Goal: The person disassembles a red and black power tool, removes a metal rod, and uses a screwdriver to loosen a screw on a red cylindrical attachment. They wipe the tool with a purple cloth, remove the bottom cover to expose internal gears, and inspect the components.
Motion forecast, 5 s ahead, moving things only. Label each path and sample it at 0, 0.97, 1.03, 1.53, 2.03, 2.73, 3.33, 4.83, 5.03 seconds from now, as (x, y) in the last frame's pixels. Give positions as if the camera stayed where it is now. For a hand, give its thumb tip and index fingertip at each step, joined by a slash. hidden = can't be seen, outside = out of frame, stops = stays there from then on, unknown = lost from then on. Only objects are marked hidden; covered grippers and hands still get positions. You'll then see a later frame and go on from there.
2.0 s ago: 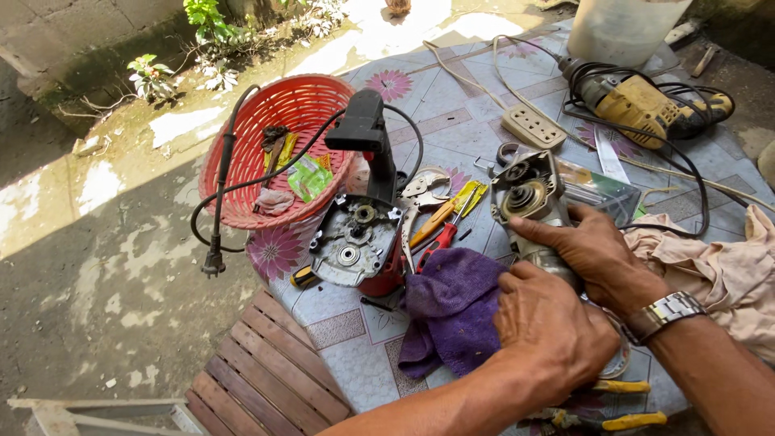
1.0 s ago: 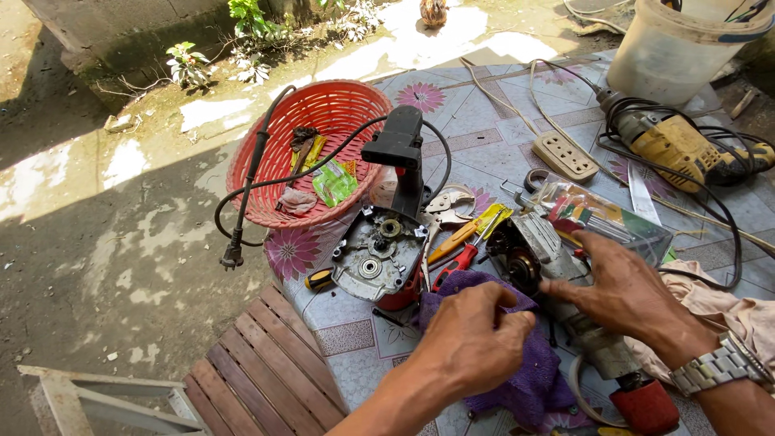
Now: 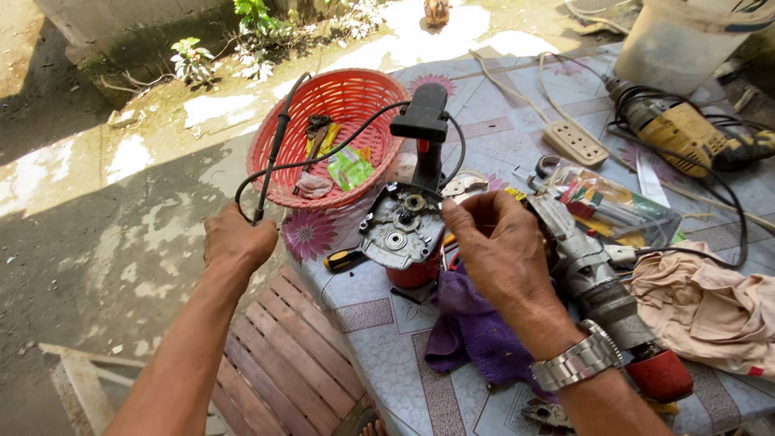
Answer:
black power cord with plug: (245, 188) (256, 257) (263, 286) (269, 231) (253, 158) (237, 134) (470, 15) (500, 103) (502, 104)
left hand: (263, 224)/(234, 211) (142, 103)/(134, 106) (137, 70)/(127, 72) (443, 11)/(425, 22) (235, 100)/(258, 131) (236, 210)/(227, 204) (393, 0)/outside (447, 267)/(351, 203) (439, 257)/(349, 214)
right hand: (448, 204)/(460, 213) (408, 231)/(462, 214) (410, 228)/(464, 212) outside outside (418, 112)/(391, 98) (590, 122)/(585, 107) (562, 189)/(622, 181) (525, 188)/(557, 167)

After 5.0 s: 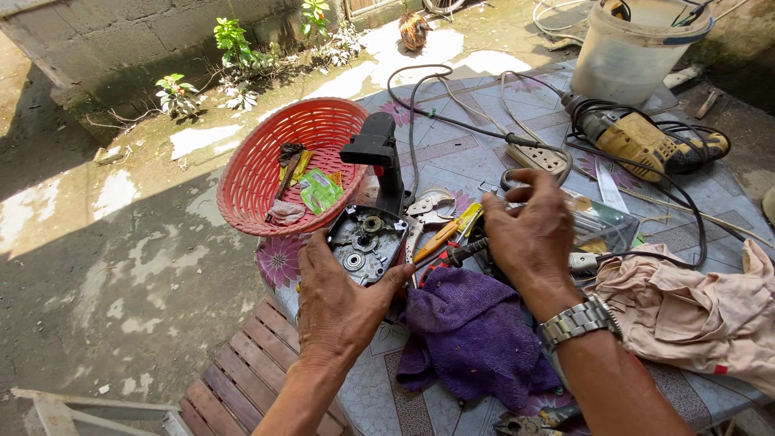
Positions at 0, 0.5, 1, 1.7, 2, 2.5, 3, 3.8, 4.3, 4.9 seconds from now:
red and black power tool motor body: (366, 235) (376, 234) (374, 233) (377, 232) (376, 232) (380, 234) (388, 235) (379, 235) (382, 234) (386, 233)
left hand: (408, 272)/(321, 234) (415, 277)/(336, 219) (411, 274)/(324, 240) (407, 272)/(332, 241) (407, 275)/(332, 243) (365, 244)/(351, 225) (378, 236)/(369, 233) (332, 236)/(331, 234) (337, 241)/(330, 242) (340, 241)/(334, 240)
right hand: (490, 202)/(519, 182) (415, 227)/(416, 221) (415, 227)/(413, 223) (408, 233)/(414, 225) (409, 232)/(414, 224) (413, 233)/(414, 225) (411, 236)/(412, 227) (377, 300)/(417, 213) (381, 300)/(425, 210) (384, 296)/(425, 211)

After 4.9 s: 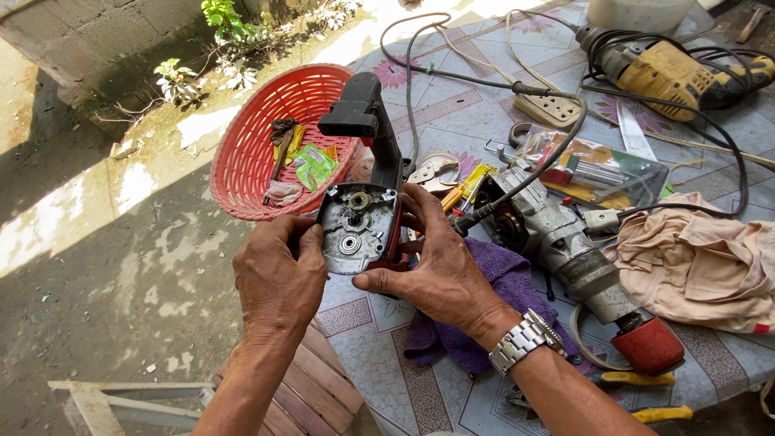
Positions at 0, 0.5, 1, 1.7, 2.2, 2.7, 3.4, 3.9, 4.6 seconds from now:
left hand: (316, 227)/(311, 226) (392, 260)/(312, 214) (395, 244)/(310, 233) (388, 251)/(308, 223) (396, 238)/(310, 220) (385, 232)/(292, 210) (308, 240)/(315, 241) (307, 242)/(315, 242) (263, 251)/(292, 254)
right hand: (357, 285)/(406, 186) (367, 263)/(387, 189) (370, 256)/(390, 188) (372, 261)/(396, 188) (375, 267)/(392, 190) (393, 275)/(394, 193) (390, 204)/(390, 190) (389, 203)/(388, 193) (507, 220)/(522, 231)

